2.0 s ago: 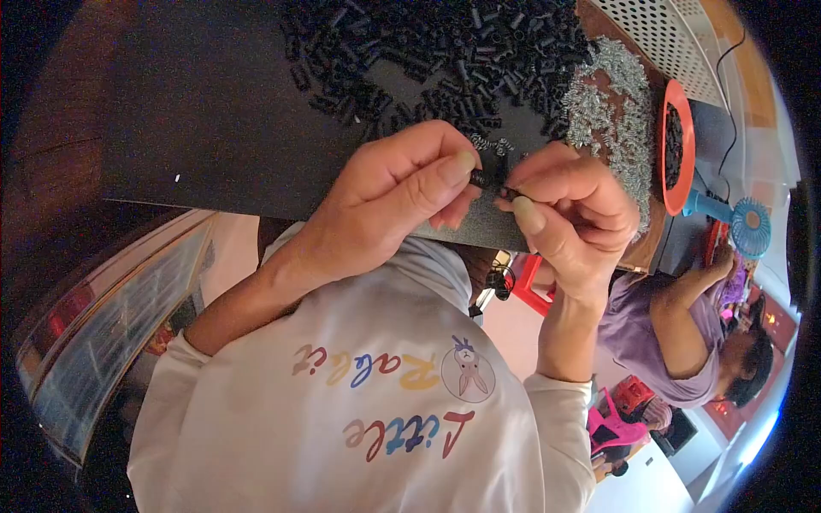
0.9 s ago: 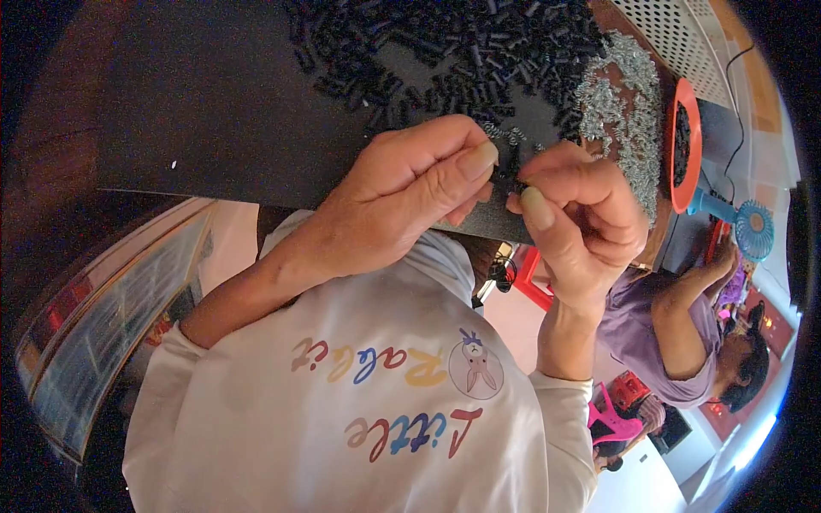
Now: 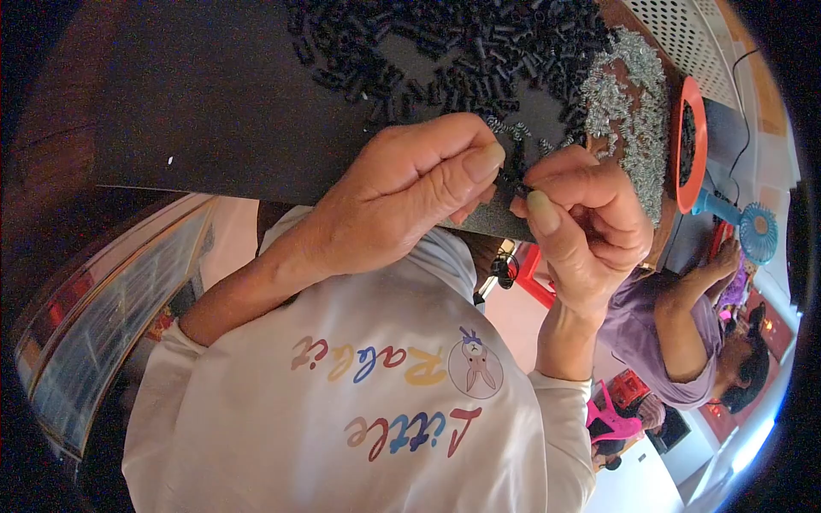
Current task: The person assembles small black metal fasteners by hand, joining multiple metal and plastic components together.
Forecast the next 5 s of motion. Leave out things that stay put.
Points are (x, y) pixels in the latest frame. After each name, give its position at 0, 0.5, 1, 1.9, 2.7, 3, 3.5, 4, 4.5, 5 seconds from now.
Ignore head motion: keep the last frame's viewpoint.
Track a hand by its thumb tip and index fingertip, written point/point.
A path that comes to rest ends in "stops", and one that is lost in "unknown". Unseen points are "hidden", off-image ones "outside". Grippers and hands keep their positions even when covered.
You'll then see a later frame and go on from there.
black plastic fastener sleeve: (504, 181) (504, 182) (504, 183) (511, 182) (499, 192) (494, 202) (527, 214) (571, 209) hidden hidden
black plastic fastener plunger: (522, 191) (516, 191) (524, 200) (518, 192) (507, 213) (496, 226) (521, 234) (565, 224) hidden hidden
left hand: (491, 163)/(496, 179) (489, 166)/(487, 184) (490, 165)/(486, 195) (501, 167)/(496, 183) (488, 168)/(489, 184) (494, 172)/(479, 204) (454, 116)/(453, 184) (444, 148)/(441, 213) (450, 187)/(442, 237) (430, 218)/(418, 273)
right hand: (528, 207)/(547, 194) (520, 199)/(538, 201) (532, 211)/(553, 206) (515, 196)/(542, 193) (498, 227)/(521, 182) (484, 233)/(499, 162) (495, 236)/(528, 205) (530, 227)/(576, 202) (714, 221)/(702, 210) outside

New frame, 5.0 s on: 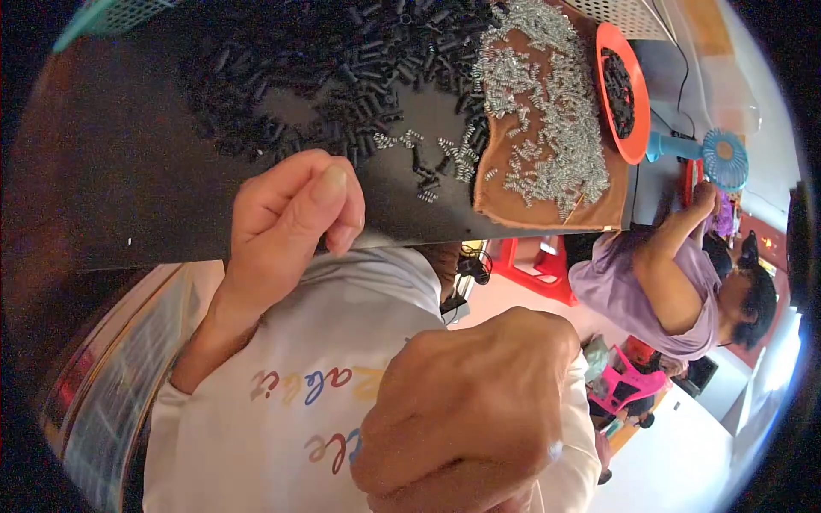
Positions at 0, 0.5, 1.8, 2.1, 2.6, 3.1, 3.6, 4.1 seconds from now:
black plastic fastener sleeve: hidden hidden (426, 115) (388, 176) (370, 178) (366, 169) (367, 162) (342, 158)
left hand: (332, 174)/(341, 223) (344, 162)/(360, 200) (357, 154)/(366, 195) (363, 157)/(389, 174) (354, 160)/(370, 170) (336, 164)/(356, 156) (339, 154)/(361, 146) (313, 143)/(343, 148)
right hand: outside/(484, 462) (486, 120)/(479, 104) (425, 130)/(435, 110) (392, 193)/(383, 158) (398, 191)/(388, 150) (473, 139)/(474, 119) (467, 130)/(467, 117) (389, 155)/(393, 149)

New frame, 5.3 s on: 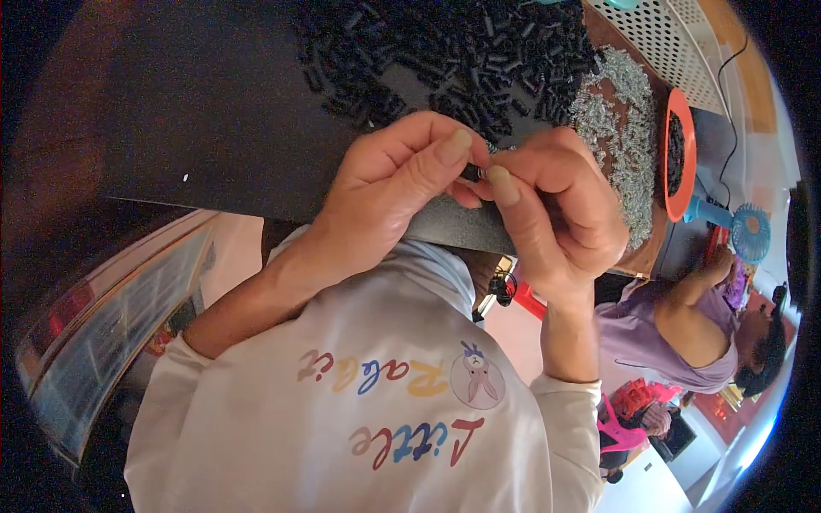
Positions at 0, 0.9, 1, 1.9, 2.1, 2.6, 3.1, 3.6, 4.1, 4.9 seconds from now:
black plastic fastener sleeve: (471, 172) (511, 199) (513, 201) (498, 189) (498, 186) (504, 183) (503, 200) (504, 199) (497, 192) (493, 197)
black plastic fastener plunger: hidden hidden hidden hidden hidden (548, 183) (524, 209) (526, 211) (522, 203) (512, 204)
left hand: (451, 141)/(482, 155) (493, 182)/(493, 207) (496, 188)/(494, 209) (477, 168)/(482, 193) (475, 164)/(486, 189) (488, 158)/(497, 186) (488, 179)/(491, 202) (494, 179)/(490, 203) (481, 161)/(487, 199) (483, 163)/(479, 209)
right hand: (491, 177)/(505, 164) (500, 214)/(522, 186) (502, 220)/(525, 189) (549, 104)/(556, 92) (552, 111)/(562, 98) (556, 198)/(561, 186) (540, 221)/(548, 209) (533, 220)/(546, 206) (528, 215)/(541, 202) (512, 222)/(527, 216)

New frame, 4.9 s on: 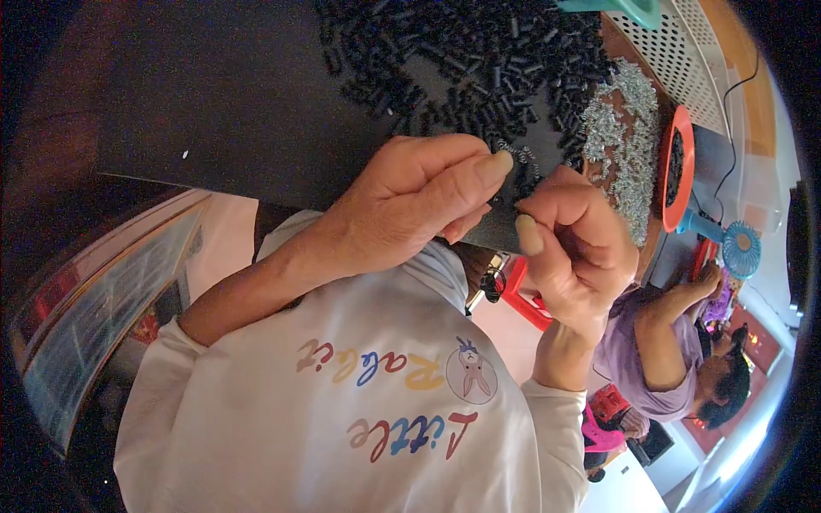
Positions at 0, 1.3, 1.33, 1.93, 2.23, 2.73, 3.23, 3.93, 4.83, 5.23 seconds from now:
black plastic fastener sleeve: (500, 199) (503, 201) (503, 200) (505, 202) (504, 201) (497, 190) (499, 176) (494, 189) stops
black plastic fastener plunger: (518, 208) (518, 210) (518, 209) (519, 210) (517, 208) (513, 197) (518, 183) (530, 203) (520, 197) (510, 194)
left hand: (494, 165)/(485, 210) (492, 164)/(487, 208) (492, 165)/(487, 209) (501, 169)/(496, 204) (502, 169)/(493, 205) (494, 155)/(496, 197) (494, 139)/(470, 196) (486, 155)/(491, 193) (497, 161)/(493, 198) (491, 157)/(487, 194)
right hand: (517, 224)/(534, 220) (530, 218)/(541, 221) (532, 219)/(543, 221) (530, 218)/(543, 214) (528, 214)/(539, 211) (519, 205)/(532, 196) (519, 190)/(535, 178) (515, 210)/(535, 199) (519, 202)/(536, 201) (508, 199)/(524, 196)

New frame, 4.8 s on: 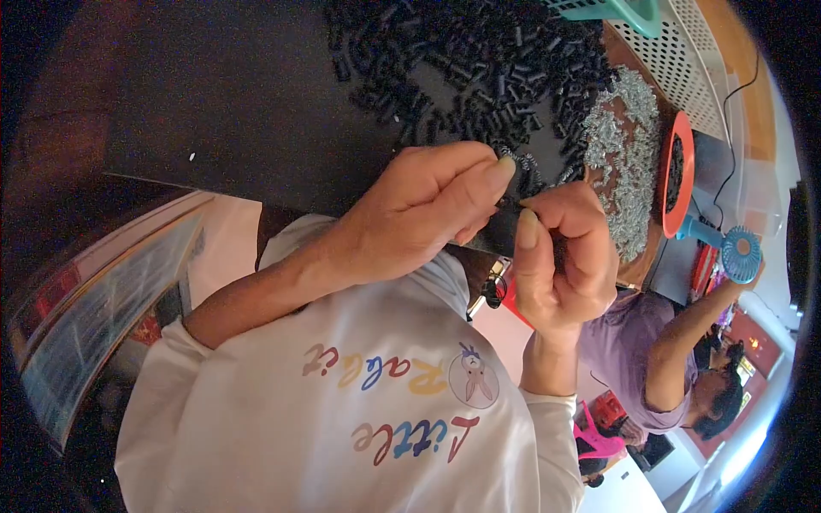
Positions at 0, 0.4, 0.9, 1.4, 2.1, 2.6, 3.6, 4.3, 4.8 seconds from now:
black plastic fastener sleeve: (505, 201) (500, 199) (500, 193) (504, 196) (501, 199) (504, 200) (505, 204) (490, 218) (494, 222)
black plastic fastener plunger: (521, 208) (511, 204) (520, 203) (518, 202) (517, 203) (516, 204) (517, 209) (523, 229) (514, 236)
left hand: (499, 173)/(494, 208) (493, 169)/(489, 204) (488, 161)/(489, 204) (495, 167)/(489, 211) (495, 168)/(489, 211) (498, 172)/(494, 207) (498, 178)/(491, 212) (490, 191)/(483, 222) (494, 190)/(486, 218)

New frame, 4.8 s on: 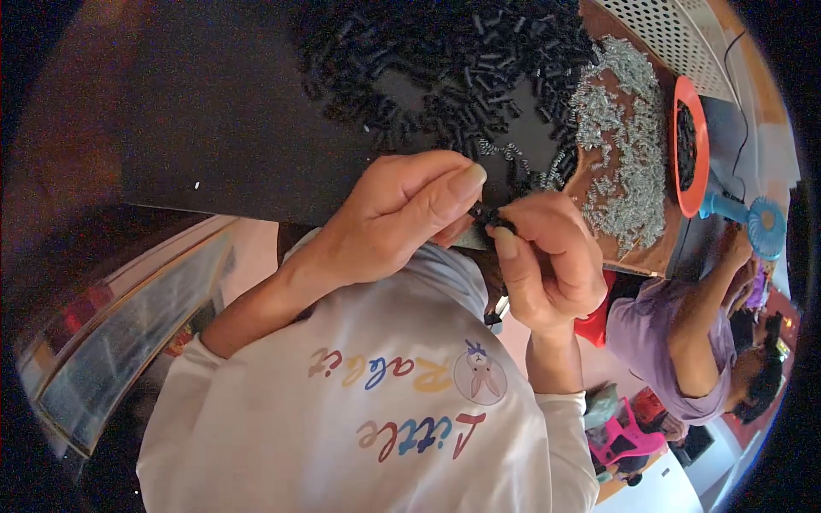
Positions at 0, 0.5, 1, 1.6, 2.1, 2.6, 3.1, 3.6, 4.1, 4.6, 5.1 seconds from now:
black plastic fastener sleeve: (478, 212) (486, 215) (488, 218) (491, 225) (482, 232) (527, 231) (628, 173) (696, 154) hidden hidden hidden
black plastic fastener plunger: (500, 224) (504, 230) (499, 232) (503, 236) (477, 251) (523, 250) (622, 182) (692, 157) hidden hidden hidden
left hand: (470, 177)/(474, 209) (481, 185)/(475, 216) (492, 189)/(458, 223) (496, 193)/(469, 227) (489, 196)/(467, 226) (463, 172)/(451, 230) (472, 177)/(454, 226) (469, 181)/(449, 228) (475, 181)/(452, 226) (494, 204)/(456, 242) (487, 213)/(452, 236)
right hand: (496, 232)/(513, 221) (499, 237)/(522, 226) (497, 238)/(513, 230) (493, 246)/(512, 223) (468, 261)/(493, 205) (496, 256)/(531, 215) (605, 182)/(635, 165) (687, 154)/(698, 157) (705, 157)/(707, 147) (591, 54)/(584, 24) (571, 92)/(559, 57)

